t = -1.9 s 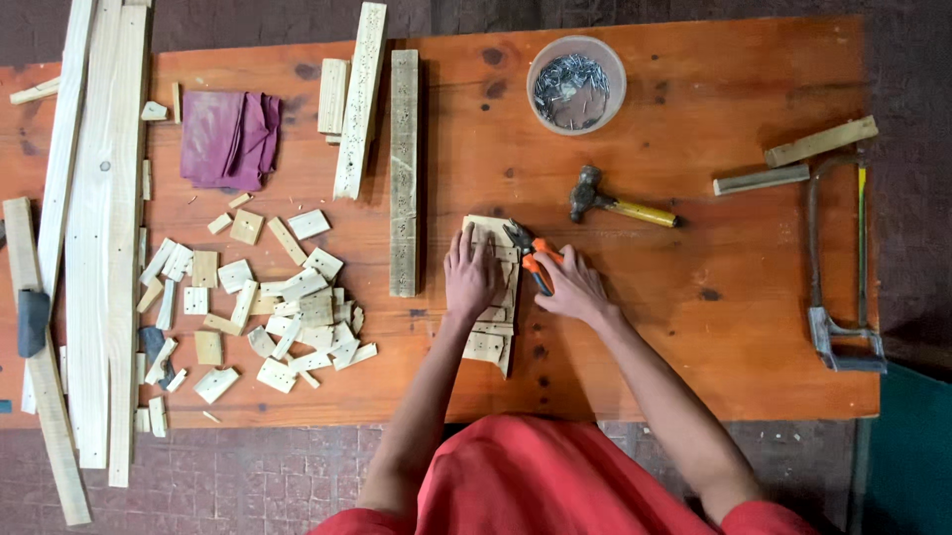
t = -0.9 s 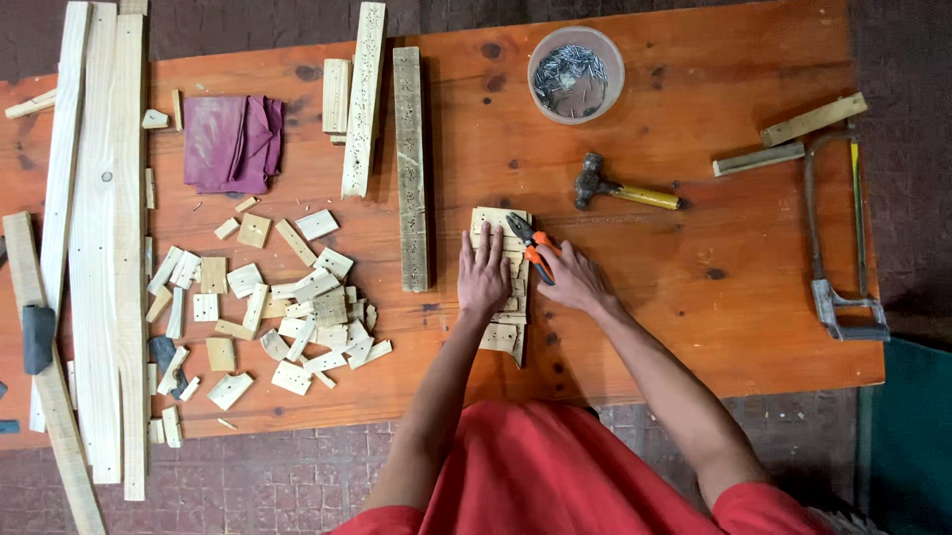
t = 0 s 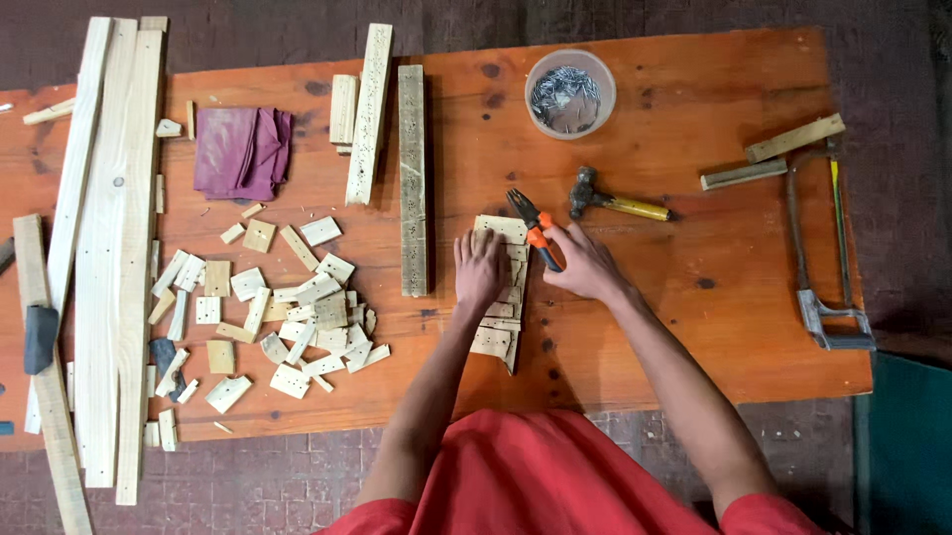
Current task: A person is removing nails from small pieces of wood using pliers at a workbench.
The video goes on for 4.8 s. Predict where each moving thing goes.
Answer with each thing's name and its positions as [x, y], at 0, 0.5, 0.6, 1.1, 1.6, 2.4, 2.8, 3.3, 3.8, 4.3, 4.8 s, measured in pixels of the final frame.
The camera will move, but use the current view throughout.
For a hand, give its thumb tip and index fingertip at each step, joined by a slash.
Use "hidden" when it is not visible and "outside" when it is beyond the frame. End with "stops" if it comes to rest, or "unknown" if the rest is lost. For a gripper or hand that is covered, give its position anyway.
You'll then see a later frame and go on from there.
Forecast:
orange-handled pliers: [537, 230] [547, 241] [552, 237] [584, 204] [593, 198] [544, 263] [534, 267] [532, 266] [529, 267] [531, 267] [532, 255]
left hand: [506, 254]/[502, 235] [526, 218]/[526, 217] [531, 210]/[532, 212] [546, 153]/[542, 157] [551, 126]/[549, 126] [488, 267]/[489, 251] [507, 283]/[496, 254] stops
right hand: [545, 276]/[545, 241] [553, 274]/[549, 243] [556, 269]/[553, 241] [578, 233]/[584, 214] [588, 225]/[592, 202] [544, 301]/[550, 267] [540, 311]/[537, 277] [542, 308]/[538, 276] [529, 297]/[547, 267] [533, 299]/[547, 272] [535, 285]/[550, 256]

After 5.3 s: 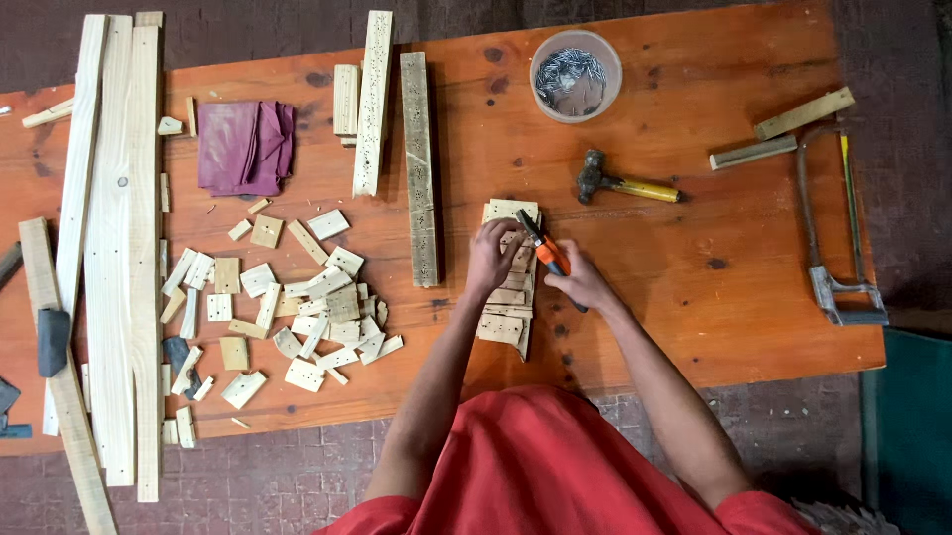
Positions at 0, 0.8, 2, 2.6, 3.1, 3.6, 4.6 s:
orange-handled pliers: [544, 251] [586, 213] [548, 248] [528, 243] [547, 214] [548, 228] [403, 302]
pale wood block with nail holes: [512, 211] [512, 211] [512, 211] [512, 211] [513, 214] [514, 209] [350, 292]
left hand: [524, 238]/[524, 228] [545, 166]/[545, 169] [482, 209]/[489, 206] [498, 275]/[483, 248] [500, 228]/[490, 192] [503, 221]/[502, 200] [353, 306]/[334, 287]
right hand: [549, 278]/[553, 248] [571, 238]/[577, 215] [546, 276]/[556, 253] [537, 281]/[535, 255] [538, 236]/[540, 221] [542, 246]/[541, 237] [401, 323]/[401, 304]

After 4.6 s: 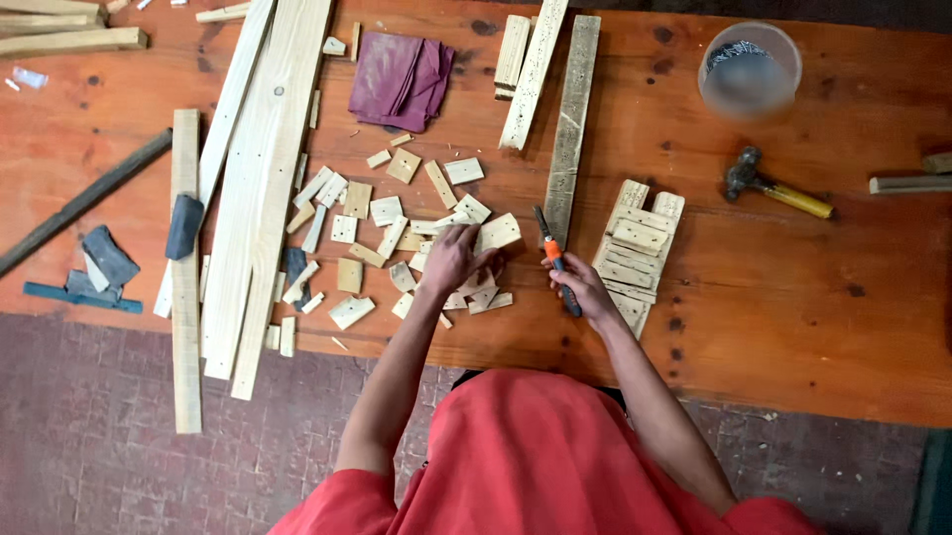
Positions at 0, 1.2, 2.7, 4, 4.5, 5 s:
orange-handled pliers: [553, 253] [576, 264] [679, 239] [667, 258] [669, 256] [678, 255]
pale wood block with nail holes: [497, 233] [475, 194] stops
left hand: [493, 249]/[479, 226] [543, 231]/[543, 225] [648, 265]/[632, 225] [640, 264]/[645, 238] stops
right hand: [549, 272]/[547, 256] [569, 284]/[571, 272] [685, 276]/[685, 249] [663, 288]/[691, 255] [664, 286]/[682, 267] [676, 285]/[688, 272]

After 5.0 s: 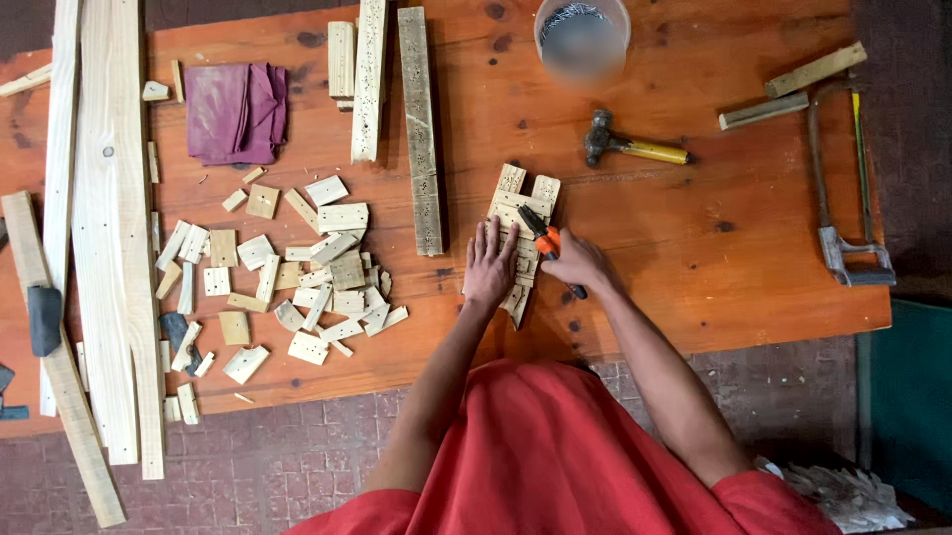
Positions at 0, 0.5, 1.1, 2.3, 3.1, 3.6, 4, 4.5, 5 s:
orange-handled pliers: [544, 238] [544, 232] [556, 218] [584, 175] [541, 230] [528, 227] [527, 227] [524, 228] [530, 220]
left hand: [517, 254]/[518, 225] [516, 246]/[510, 217] [536, 198]/[536, 203] [559, 76]/[558, 74] [500, 244]/[492, 227] [512, 258]/[498, 226] [511, 258]/[505, 230] [512, 260]/[513, 232] [512, 263]/[514, 232]
right hand: [546, 268]/[560, 251] [546, 263]/[561, 239] [556, 247]/[559, 227] [573, 191]/[575, 178] [541, 263]/[546, 241] [538, 258]/[536, 235] [538, 256]/[539, 218] [532, 258]/[544, 225] [529, 249]/[543, 219]

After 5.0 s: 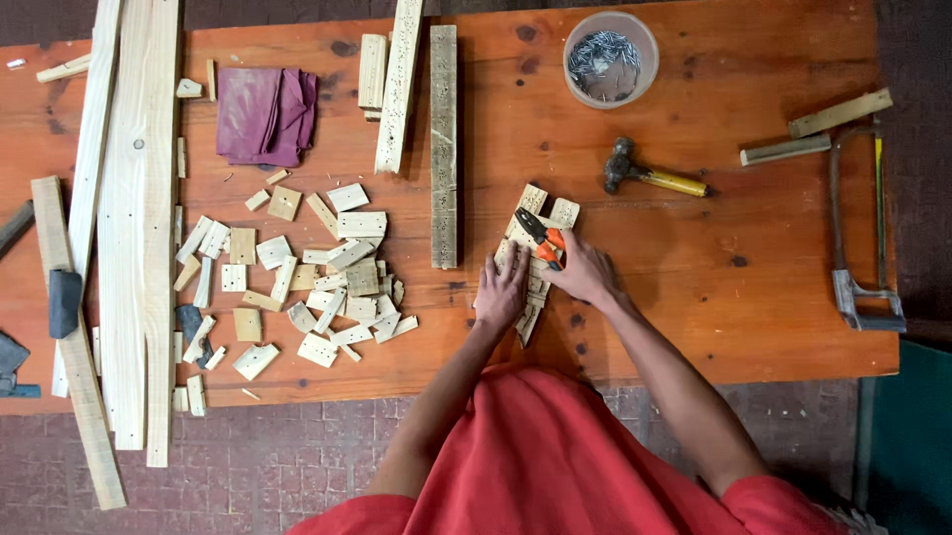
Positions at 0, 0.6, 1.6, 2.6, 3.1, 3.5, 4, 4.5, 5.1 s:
orange-handled pliers: [546, 242] [570, 248] [612, 197] [590, 240] [573, 263] [562, 250] [544, 278] [493, 296] [514, 300]
tan wood slat with nail holes: hidden hidden hidden [539, 242] [539, 242] [534, 240] [511, 266] [374, 259] [364, 221]
left hand: [525, 282]/[528, 251] [548, 229]/[545, 226] [582, 131]/[581, 133] [528, 187]/[533, 185] [514, 247]/[508, 225] [516, 243]/[512, 220] [497, 265]/[492, 248] [361, 258]/[354, 244] [343, 220]/[334, 205]
right hand: [543, 271]/[559, 242] [568, 277]/[574, 260] [608, 211]/[607, 204] [587, 260]/[590, 253] [566, 283]/[568, 269] [554, 273]/[554, 256] [542, 307]/[539, 282] [494, 320]/[490, 301] [505, 326]/[509, 310]

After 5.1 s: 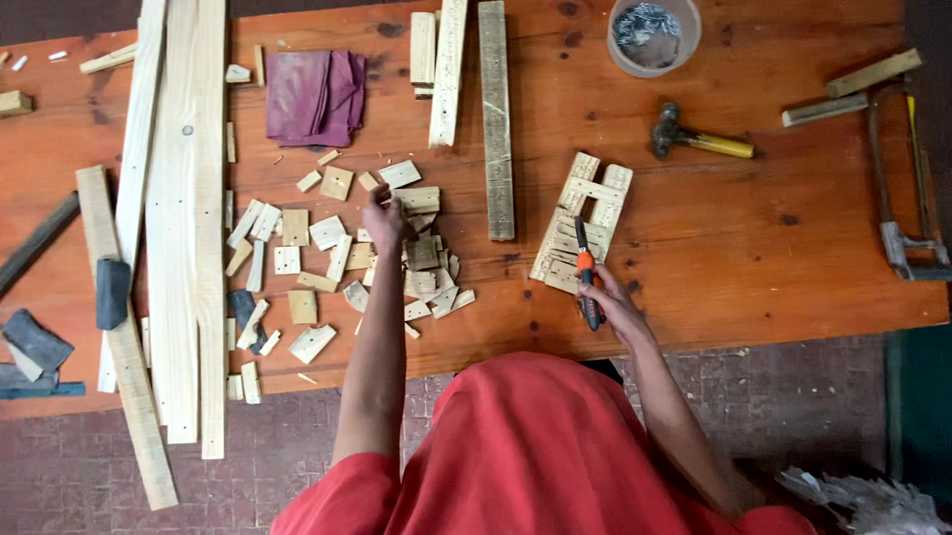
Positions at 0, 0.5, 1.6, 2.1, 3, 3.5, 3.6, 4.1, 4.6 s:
orange-handled pliers: [585, 262] [606, 260] [620, 251] [611, 251] [621, 254] [632, 245] [633, 248] [645, 237] [669, 194]
left hand: [395, 199]/[386, 185] [525, 251]/[530, 244] [593, 273]/[580, 241] [609, 274]/[587, 236] [610, 272]/[585, 233] [606, 262]/[583, 228] [599, 244]/[580, 221] [626, 216]/[623, 220] [624, 139]/[625, 145]
right hand: [578, 287]/[578, 273] [595, 300]/[605, 270] [633, 287]/[628, 260] [619, 279]/[636, 248] [618, 279]/[626, 266] [636, 273]/[643, 255] [638, 274]/[641, 255] [652, 263]/[656, 238] [668, 215]/[662, 207]

